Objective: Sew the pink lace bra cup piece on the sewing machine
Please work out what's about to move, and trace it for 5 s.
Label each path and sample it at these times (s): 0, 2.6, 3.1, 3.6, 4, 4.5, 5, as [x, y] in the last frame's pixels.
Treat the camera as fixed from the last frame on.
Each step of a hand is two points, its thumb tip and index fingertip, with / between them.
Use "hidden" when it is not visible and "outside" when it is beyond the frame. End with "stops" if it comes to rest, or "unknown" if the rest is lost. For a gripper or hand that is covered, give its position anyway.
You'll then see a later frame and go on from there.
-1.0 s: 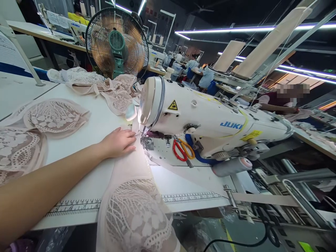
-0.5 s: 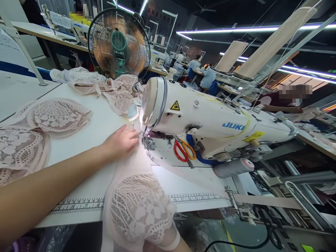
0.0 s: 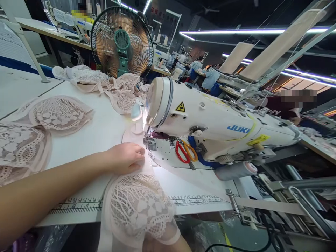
pink lace bra piece: [138, 203] [137, 188] [130, 194] [129, 195] [134, 190] [136, 179] [134, 176]
left hand: [139, 166]/[139, 164] [138, 149]/[142, 142] [141, 171]/[136, 174] [147, 171]/[140, 169] [146, 171]/[141, 163] [146, 164]/[144, 157] [145, 161]/[139, 157]

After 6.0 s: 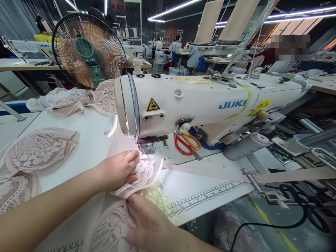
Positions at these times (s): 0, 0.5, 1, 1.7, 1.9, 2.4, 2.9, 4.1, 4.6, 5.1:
pink lace bra piece: [123, 193] [125, 227] [122, 223] [123, 211] [119, 205] [117, 190] [113, 178] [120, 183] [123, 192] [118, 177]
left hand: [134, 175]/[138, 159] [139, 210]/[138, 208] [145, 192]/[147, 170] [142, 185]/[151, 188] [140, 178]/[146, 181] [135, 163]/[140, 168] [131, 151]/[136, 155] [122, 161]/[131, 155] [127, 170]/[134, 168] [128, 152]/[121, 152]
right hand: outside/[113, 187] [161, 187]/[150, 177] [156, 181]/[154, 186] [152, 182]/[145, 181] [151, 181]/[143, 178] [144, 176]/[141, 169] [144, 176]/[140, 168] [134, 193]/[136, 200] [142, 194]/[138, 185] [142, 190]/[137, 176]

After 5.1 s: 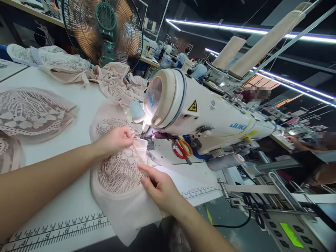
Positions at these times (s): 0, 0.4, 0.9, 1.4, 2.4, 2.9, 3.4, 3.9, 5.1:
pink lace bra piece: [120, 162] [120, 172] [123, 170] [120, 161] [126, 140] [124, 134] [125, 129] [122, 125] [121, 115]
left hand: [135, 141]/[128, 139] [133, 146]/[128, 151] [128, 153]/[134, 148] [129, 142]/[133, 144] [113, 161]/[122, 134] [117, 143]/[124, 122] [119, 129]/[123, 116] [140, 205]/[143, 185] [132, 165]/[135, 164]
right hand: [144, 180]/[136, 166] [144, 182]/[139, 163] [148, 171]/[142, 157] [146, 164]/[142, 151] [154, 170]/[143, 154] [156, 172]/[144, 150] [158, 173]/[145, 154] [169, 190]/[153, 186] [153, 171]/[145, 163]

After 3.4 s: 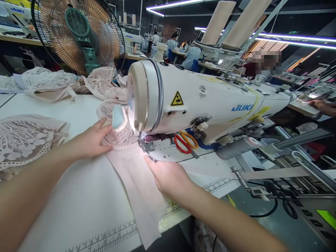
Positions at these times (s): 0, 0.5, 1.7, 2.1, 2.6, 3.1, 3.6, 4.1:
pink lace bra piece: [118, 138] [115, 134] [110, 124] [110, 124] [109, 121] [107, 118] [110, 113] [112, 108]
left hand: [112, 139]/[114, 124] [149, 216]/[148, 192] [132, 174]/[135, 173] [131, 177]/[138, 170] [121, 158]/[134, 156] [122, 152]/[132, 148] unknown
right hand: [162, 177]/[146, 158] [176, 195]/[159, 193] [156, 176]/[146, 168] [157, 176]/[146, 164] [152, 169]/[143, 155] [152, 172]/[146, 162] [154, 175]/[146, 167] [154, 175]/[146, 168]

